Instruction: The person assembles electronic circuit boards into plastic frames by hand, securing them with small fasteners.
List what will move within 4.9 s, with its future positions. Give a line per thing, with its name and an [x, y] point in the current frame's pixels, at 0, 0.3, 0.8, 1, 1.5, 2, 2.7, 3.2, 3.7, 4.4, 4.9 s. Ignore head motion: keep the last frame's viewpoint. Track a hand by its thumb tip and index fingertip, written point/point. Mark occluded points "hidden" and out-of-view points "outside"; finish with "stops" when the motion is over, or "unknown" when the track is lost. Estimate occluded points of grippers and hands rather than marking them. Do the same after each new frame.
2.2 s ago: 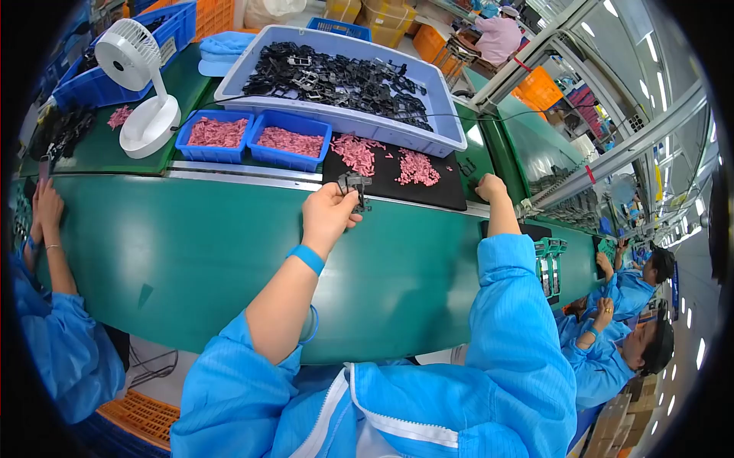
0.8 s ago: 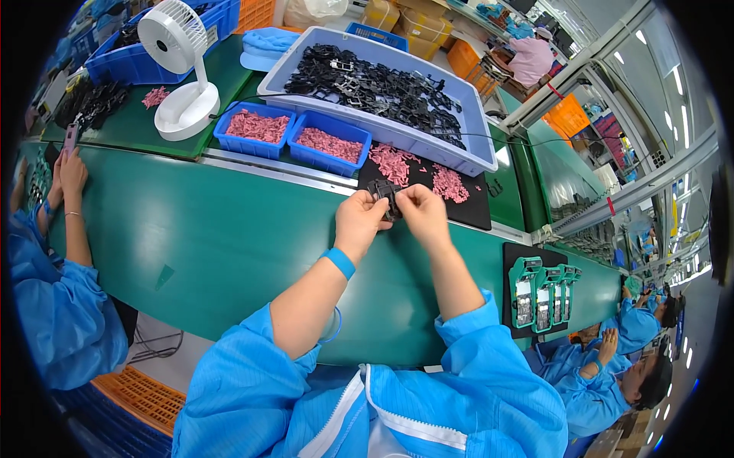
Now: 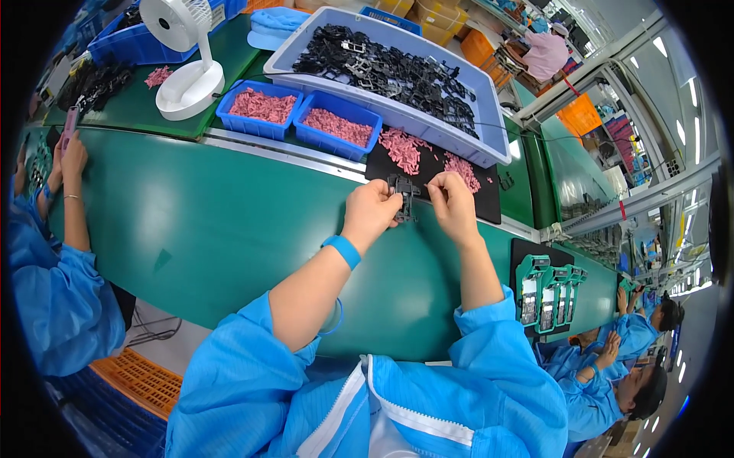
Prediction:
black plastic frame: [401, 197] [403, 204] [409, 207] [408, 210] [410, 209] [399, 201] [399, 198] [394, 188] [393, 188] [391, 192] [405, 187]
left hand: [398, 196]/[394, 202] [402, 202]/[400, 205] [405, 208]/[405, 205] [405, 209]/[406, 206] [406, 209]/[407, 206] [397, 200]/[395, 203] [397, 195]/[395, 200] [392, 187]/[391, 191] [391, 186]/[391, 190] [391, 189]/[388, 194] [401, 190]/[399, 190]
right hand: [431, 186]/[435, 185] [425, 203]/[429, 201] [422, 208]/[427, 203] [423, 209]/[429, 199] [423, 210]/[428, 198] [453, 191]/[455, 188] [441, 189]/[442, 186] [415, 205]/[418, 202] [413, 207]/[417, 203] [411, 212]/[413, 207] [413, 208]/[417, 202]

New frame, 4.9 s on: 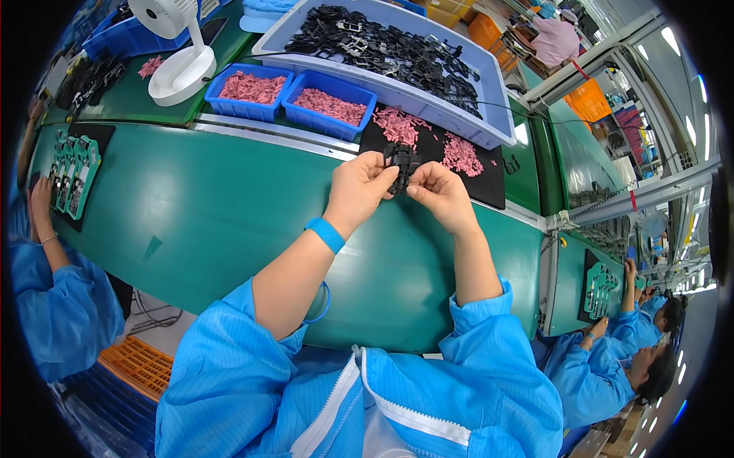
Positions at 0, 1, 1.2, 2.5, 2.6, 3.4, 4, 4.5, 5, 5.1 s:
black plastic frame: [400, 167] [387, 176] [394, 173] [385, 163] [387, 165] [394, 185] [401, 184] [393, 181] stops
small black plastic clip: [512, 165] [505, 164] [528, 165] hidden hidden hidden hidden hidden hidden hidden
left hand: [395, 170]/[394, 170] [384, 175]/[383, 177] [391, 173]/[389, 176] [384, 171]/[380, 162] [385, 173]/[382, 164] [393, 191]/[390, 180] [397, 192]/[395, 182] [390, 188]/[386, 177] stops
right hand: [409, 189]/[413, 183] [504, 170]/[508, 172] [525, 166]/[526, 174] [438, 138]/[441, 139] [440, 138]/[443, 138] [416, 186]/[421, 182] [418, 185]/[425, 180] [466, 172]/[468, 171] stops

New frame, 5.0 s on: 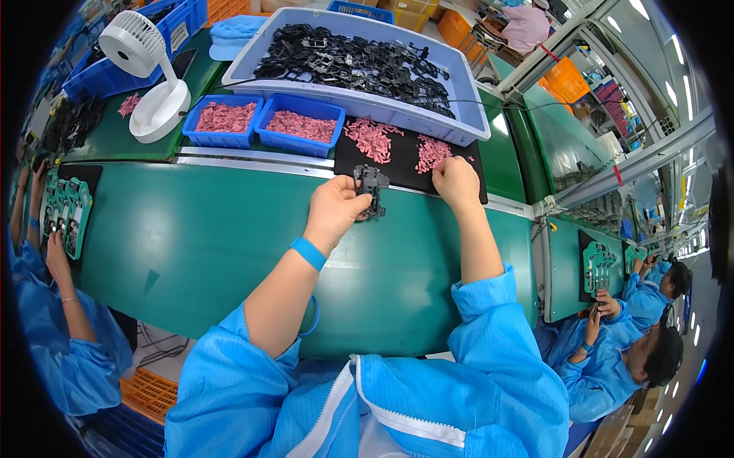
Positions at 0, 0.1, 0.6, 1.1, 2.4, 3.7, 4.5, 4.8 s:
black plastic frame: [370, 191] [374, 191] [375, 190] [374, 190] [387, 182] hidden hidden hidden
black tray with four green circuit board housings: [69, 211] [69, 211] [69, 211] [69, 211] [69, 211] [69, 211] [158, 253] [253, 285]
left hand: [370, 198]/[366, 188] [371, 198]/[367, 188] [372, 196]/[369, 189] [372, 196]/[367, 189] [380, 191]/[375, 184] [381, 361]/[384, 350] [205, 320]/[198, 310] [184, 293]/[171, 287]
right hand: [439, 171]/[441, 173] [441, 170]/[442, 172] [440, 178]/[441, 177] [428, 182]/[430, 181] [393, 207]/[396, 189] [232, 250]/[228, 250] [235, 260]/[236, 252] [354, 272]/[347, 259]

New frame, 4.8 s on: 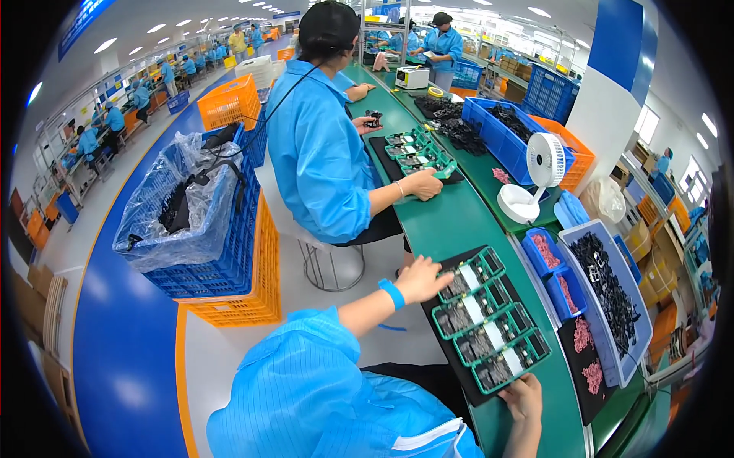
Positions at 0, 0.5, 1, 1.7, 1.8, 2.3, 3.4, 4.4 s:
black tray with four green circuit board housings: [484, 322] [495, 366] [519, 403] stops
left hand: [450, 279]/[436, 268] [435, 357]/[433, 357] [453, 447]/[448, 455] [470, 391]/[478, 398] [498, 378]/[505, 386] [586, 327]/[587, 326] [563, 385]/[563, 384] [554, 386]/[553, 384]
right hand: [511, 379]/[513, 372] [570, 372]/[552, 384] [589, 370]/[572, 368] [577, 374]/[571, 374] [576, 371]/[575, 370] [571, 350]/[574, 349] [556, 412]/[558, 413] [556, 413]/[557, 412]

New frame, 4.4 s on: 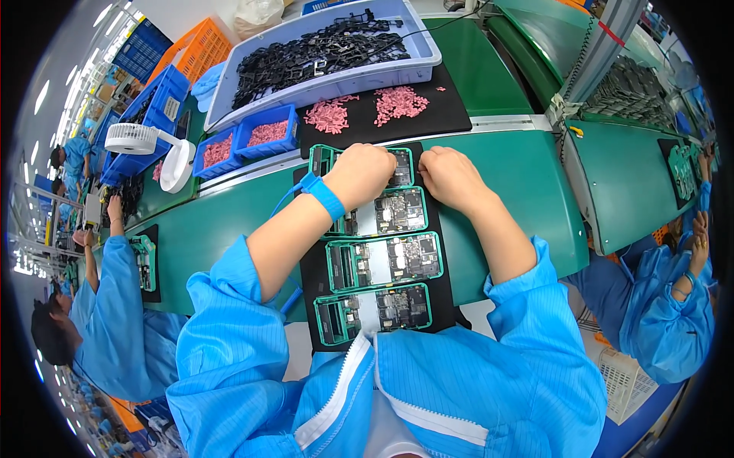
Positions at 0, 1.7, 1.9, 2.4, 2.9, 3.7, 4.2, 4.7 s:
left hand: [383, 173]/[381, 172] [386, 182]/[389, 176] [378, 178]/[390, 175] [382, 123]/[378, 119] [365, 129]/[367, 125] [373, 126]/[372, 126] [374, 125]/[372, 124] [391, 149]/[389, 148]
right hand: [430, 171]/[429, 169] [424, 220]/[411, 218] [430, 216]/[408, 217] [402, 128]/[402, 122] [407, 126]/[409, 123] [420, 120]/[422, 119] [430, 119]/[432, 119] [431, 145]/[433, 144]

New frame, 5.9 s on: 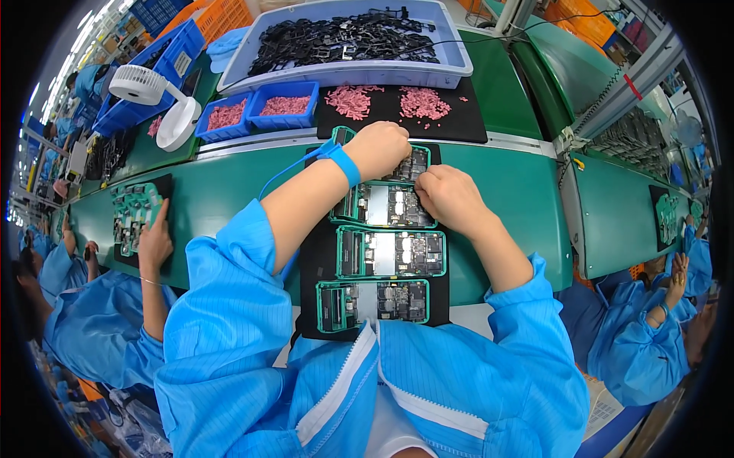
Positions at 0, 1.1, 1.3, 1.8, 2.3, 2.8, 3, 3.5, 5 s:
left hand: [393, 158]/[395, 157] [415, 120]/[410, 118] [415, 121]/[411, 120] [416, 214]/[414, 210] [415, 232]/[413, 230] [409, 241]/[408, 237] [403, 239]/[410, 233] [410, 451]/[446, 451] [166, 201]/[152, 190]
right hand: [423, 191]/[425, 189] [444, 128]/[447, 127] [443, 128]/[445, 126] [452, 220]/[454, 220] [446, 227]/[448, 225] [445, 228]/[449, 225] [449, 232]/[451, 230] [417, 285]/[420, 282] [453, 248]/[448, 228]

